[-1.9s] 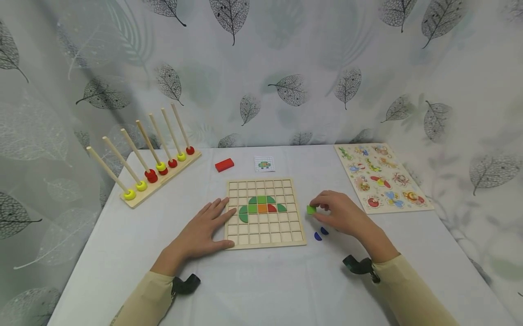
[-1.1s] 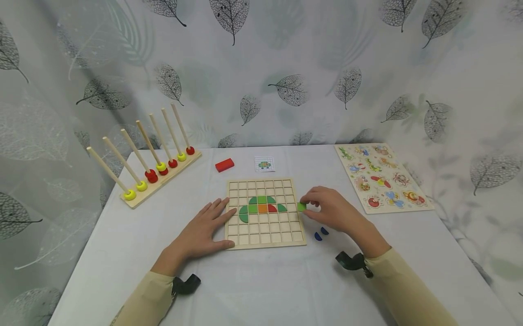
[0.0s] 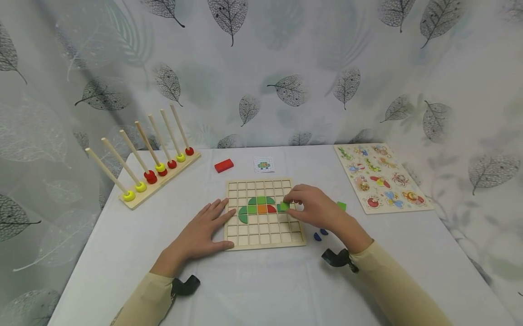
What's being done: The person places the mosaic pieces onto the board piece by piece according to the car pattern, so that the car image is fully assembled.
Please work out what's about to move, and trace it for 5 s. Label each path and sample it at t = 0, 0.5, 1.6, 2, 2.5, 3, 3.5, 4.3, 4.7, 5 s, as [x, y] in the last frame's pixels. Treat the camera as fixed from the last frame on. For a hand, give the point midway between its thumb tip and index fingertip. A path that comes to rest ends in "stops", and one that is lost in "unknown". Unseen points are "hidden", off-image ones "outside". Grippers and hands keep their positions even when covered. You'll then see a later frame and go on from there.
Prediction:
light green square tile: [284, 206] [274, 207] [258, 210] [255, 213] [253, 217] stops
right hand: [287, 209] [276, 209] [261, 214] [257, 216] [255, 220] [255, 220] [254, 220] [259, 214] [277, 205] [293, 201]

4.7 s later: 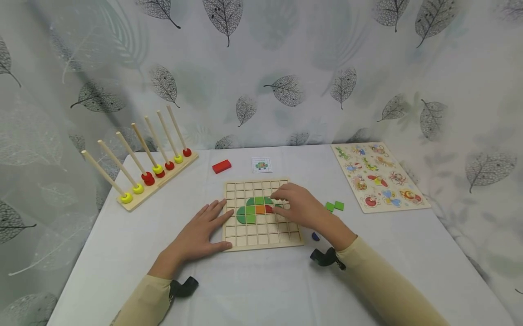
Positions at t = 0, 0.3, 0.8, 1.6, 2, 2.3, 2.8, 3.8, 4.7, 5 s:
light green square tile: [329, 206] [329, 206] [329, 206] [329, 206] [329, 207] [329, 207] [328, 206] [325, 204] [320, 199] [317, 197]
right hand: [275, 205] [290, 201] [309, 195] [332, 197] [334, 204] [333, 206] [330, 208] [327, 206] [322, 201] [319, 200]

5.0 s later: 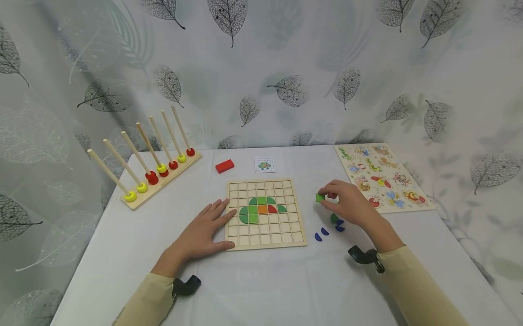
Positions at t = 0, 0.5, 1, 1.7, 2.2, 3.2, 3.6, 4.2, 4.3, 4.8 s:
light green square tile: [320, 197] [314, 197] [307, 196] [296, 197] [288, 199] [273, 206] [266, 212] [264, 218] stops
right hand: [322, 200] [317, 200] [309, 199] [297, 201] [290, 202] [275, 209] [267, 214] [265, 220] stops

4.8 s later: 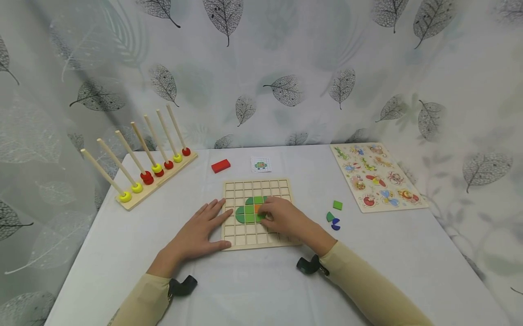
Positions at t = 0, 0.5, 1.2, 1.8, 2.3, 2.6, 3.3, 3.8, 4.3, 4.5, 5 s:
right hand: [262, 220] [263, 218] [289, 206] [309, 200] [331, 198] [339, 200] [341, 206] [341, 207] [341, 206] [340, 205] [334, 202]

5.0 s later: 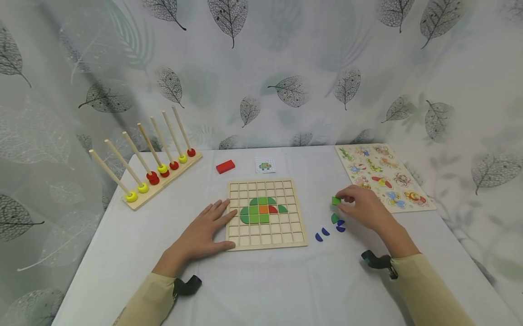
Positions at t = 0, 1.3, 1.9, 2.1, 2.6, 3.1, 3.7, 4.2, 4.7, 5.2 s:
light green square tile: [336, 201] [307, 202] [293, 204] [288, 205] [280, 210] [275, 215] stops
right hand: [339, 203] [310, 204] [296, 207] [291, 208] [282, 213] [277, 216] stops

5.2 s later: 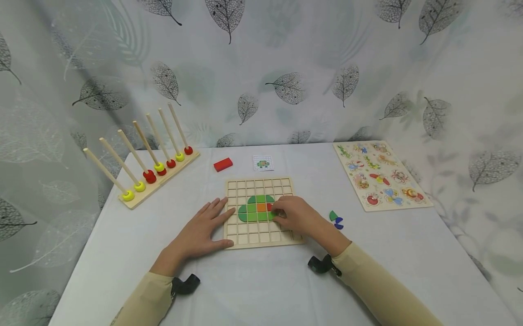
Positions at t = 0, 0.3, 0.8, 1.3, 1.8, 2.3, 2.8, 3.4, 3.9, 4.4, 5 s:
dark green quarter-circle tile: [333, 216] [333, 216] [333, 216] [333, 216] [333, 216] [331, 214] [328, 214] [326, 214] [324, 213] [322, 212] [315, 207]
right hand: [275, 218] [280, 212] [304, 202] [325, 199] [335, 210] [332, 215] [328, 211] [329, 215] [325, 216] [322, 215] [316, 211]

